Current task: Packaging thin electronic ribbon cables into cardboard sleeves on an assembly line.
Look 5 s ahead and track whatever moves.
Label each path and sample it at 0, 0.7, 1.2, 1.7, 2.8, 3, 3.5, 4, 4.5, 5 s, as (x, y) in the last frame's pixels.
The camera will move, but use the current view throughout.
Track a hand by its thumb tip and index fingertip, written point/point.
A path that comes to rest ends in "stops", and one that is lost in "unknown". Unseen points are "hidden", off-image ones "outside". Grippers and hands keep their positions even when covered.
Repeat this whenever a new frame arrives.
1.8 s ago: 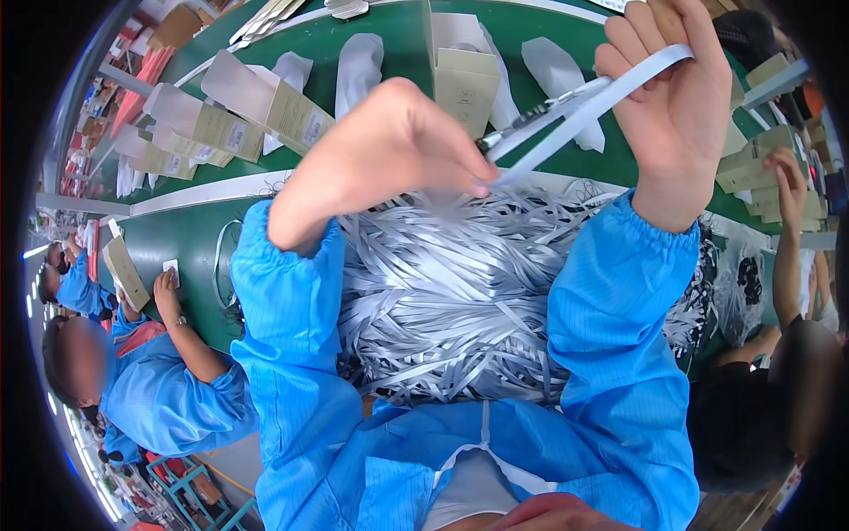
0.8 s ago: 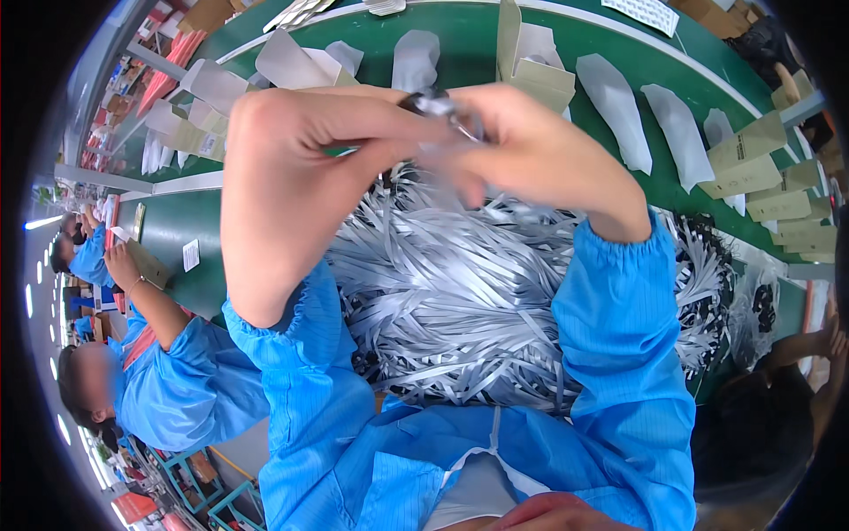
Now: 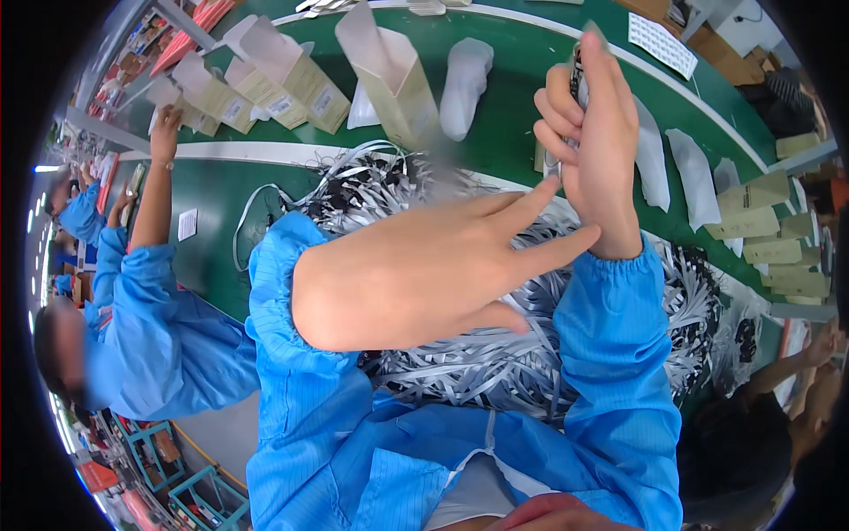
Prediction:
grey ribbon strap with black clip: (576, 90) (382, 37) hidden hidden hidden hidden hidden hidden hidden hidden
grey ribbon strap with black clip: hidden hidden hidden hidden hidden (607, 223) (384, 103) (621, 133) (632, 144) (631, 156)
left hand: (528, 295)/(572, 208) (493, 332)/(483, 270) (484, 310)/(463, 256) (466, 207)/(459, 181) (529, 271)/(536, 261) (587, 230)/(589, 219) unknown
right hand: (589, 41)/(584, 77) (376, 34)/(375, 31) (407, 60)/(405, 50) (544, 184)/(540, 163) (535, 198)/(528, 139) (589, 269)/(505, 169) (507, 153)/(478, 179) (687, 57)/(669, 97) (759, 84)/(748, 131) (665, 95)/(623, 151)

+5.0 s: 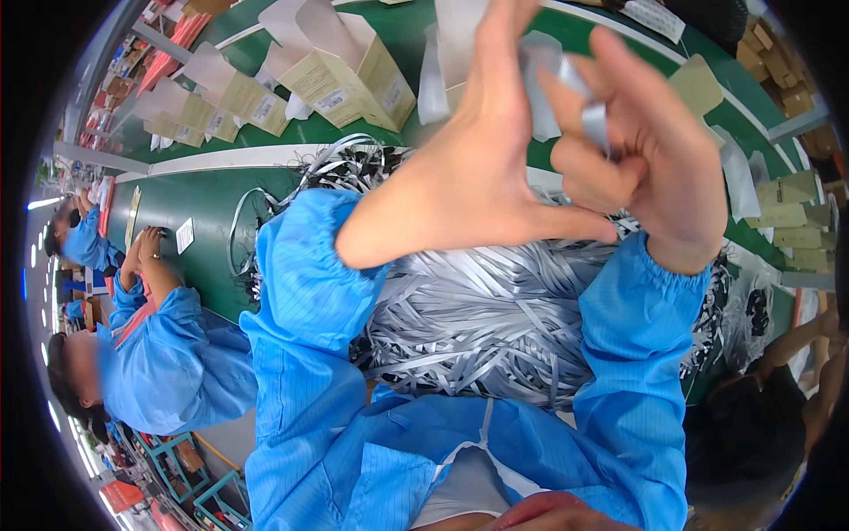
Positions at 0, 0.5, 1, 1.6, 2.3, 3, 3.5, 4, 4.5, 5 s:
grey ribbon strap with black clip: (593, 119) (601, 149) (576, 123) (472, 67) (473, 73) (509, 84) (453, 1) (507, 12) (484, 46) hidden
left hand: (592, 184)/(573, 9) (615, 249)/(567, 237) (618, 206)/(587, 201) outside/(488, 6) outside/(499, 10) (459, 122)/(465, 78) (460, 179)/(478, 167) (477, 188)/(482, 180) (475, 193)/(479, 187) (471, 194)/(474, 187)
right hand: (616, 44)/(571, 111) (710, 23)/(715, 88) (663, 6)/(659, 63) (533, 123)/(513, 93) (461, 93)/(459, 80) (561, 46)/(547, 13) outside (481, 31)/outside (484, 74)/(525, 16) (511, 66)/(552, 63)

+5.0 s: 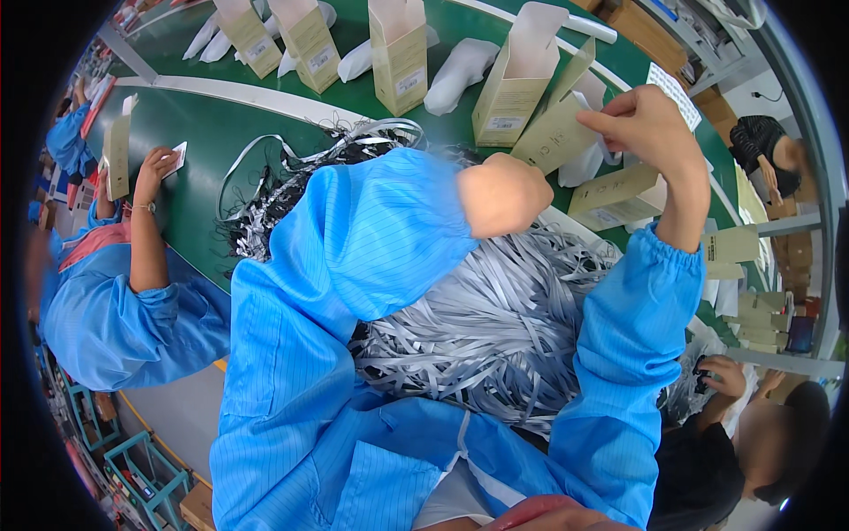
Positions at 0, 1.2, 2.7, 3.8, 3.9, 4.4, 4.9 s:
grey ribbon strap with black clip: hidden hidden (668, 239) (623, 130) (632, 117) (647, 141) (656, 103)
left hand: (494, 213)/(497, 208) (552, 186)/(560, 187) (608, 278)/(619, 285) (622, 131)/(621, 122) (620, 125)/(617, 113) (628, 177)/(629, 155) (540, 227)/(548, 206)
right hand: (584, 121)/(611, 130) (616, 108)/(622, 114) (785, 201)/(771, 224) (607, 151)/(596, 163) (646, 117)/(621, 119) (698, 115)/(677, 109) (650, 91)/(659, 99)

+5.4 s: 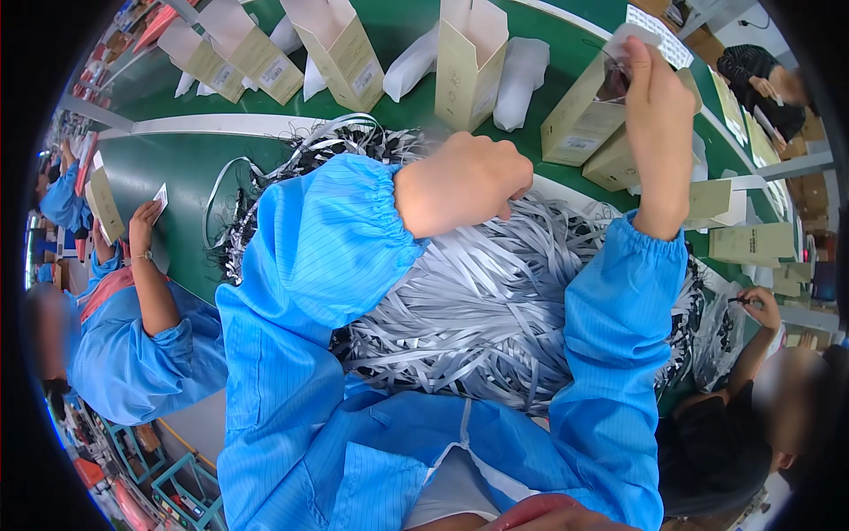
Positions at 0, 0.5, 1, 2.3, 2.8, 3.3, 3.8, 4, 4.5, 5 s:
grey ribbon strap with black clip: (616, 64) (619, 120) (608, 140) (724, 120) (756, 78) (717, 129) (717, 132) (721, 144) (725, 148) (711, 175)
left hand: (503, 209)/(515, 189) (534, 177)/(535, 177) (519, 183)/(524, 179) (513, 188)/(514, 184) (502, 179)/(502, 178) stops
right hand: (630, 47)/(624, 56) (686, 61)/(686, 63) (604, 141)/(617, 154) (732, 117)/(728, 120) (792, 88)/(794, 83) (729, 158)/(725, 155) (726, 134)/(726, 125) (730, 137)/(728, 132) (741, 143)/(743, 143) (705, 182)/(714, 175)

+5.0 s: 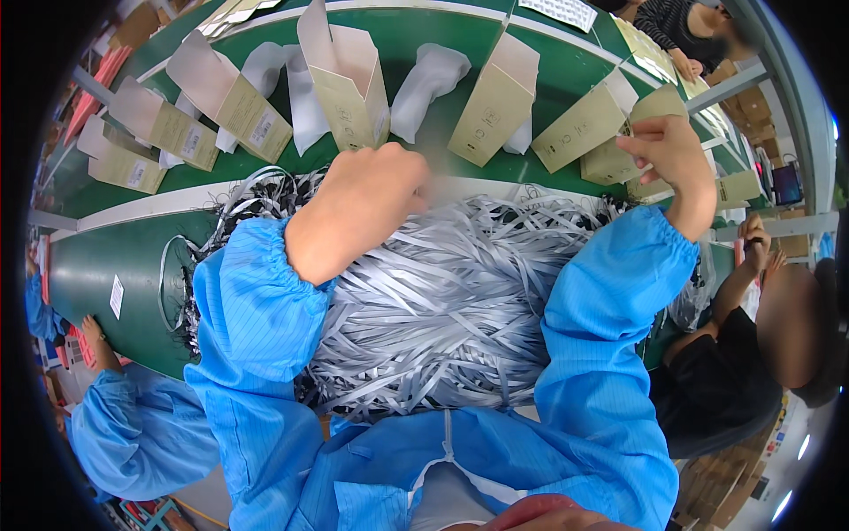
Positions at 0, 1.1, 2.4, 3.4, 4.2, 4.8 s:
grey ribbon strap with black clip: (627, 127) (655, 100) hidden hidden hidden hidden
grey ribbon strap with black clip: hidden hidden (412, 16) (494, 99) (510, 93) (642, 107)
left hand: (414, 200)/(413, 195) (415, 205)/(416, 206) (139, 27)/outside (477, 102)/(490, 96) (477, 105)/(483, 92) (457, 205)/(458, 185)
right hand: (622, 136)/(631, 127) (661, 100)/(657, 99) (543, 75)/(501, 94) (424, 145)/(416, 133) (543, 23)/(511, 38) (670, 78)/(651, 69)

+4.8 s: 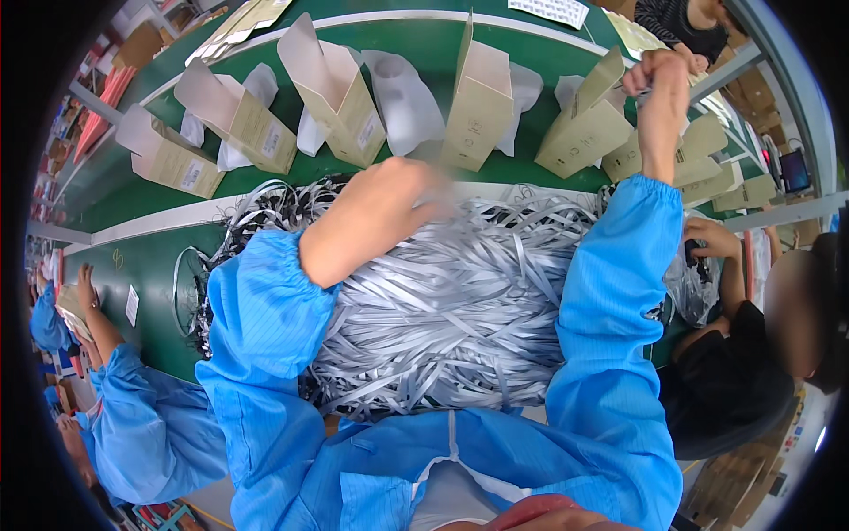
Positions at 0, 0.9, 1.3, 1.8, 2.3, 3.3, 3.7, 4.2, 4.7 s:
grey ribbon strap with black clip: (639, 90) (604, 66) hidden hidden hidden hidden hidden hidden hidden
grey ribbon strap with black clip: hidden hidden hidden (484, 193) (535, 80) (466, 133) (504, 145) (645, 88) (601, 74)
left hand: (444, 208)/(445, 186) (439, 192)/(440, 190) (439, 188)/(440, 178) (441, 183)/(462, 166) (352, 67)/(360, 39) (436, 107)/(447, 97) (490, 175)/(490, 162) (463, 220)/(459, 207) (462, 219)/(458, 216)
right hand: (669, 58)/(648, 48) (602, 96)/(630, 71) (601, 122)/(628, 87) (408, 315)/(356, 182) (644, 15)/(579, 34) (421, 189)/(419, 178) (533, 75)/(499, 80) (701, 69)/(660, 60) (612, 53)/(599, 66)

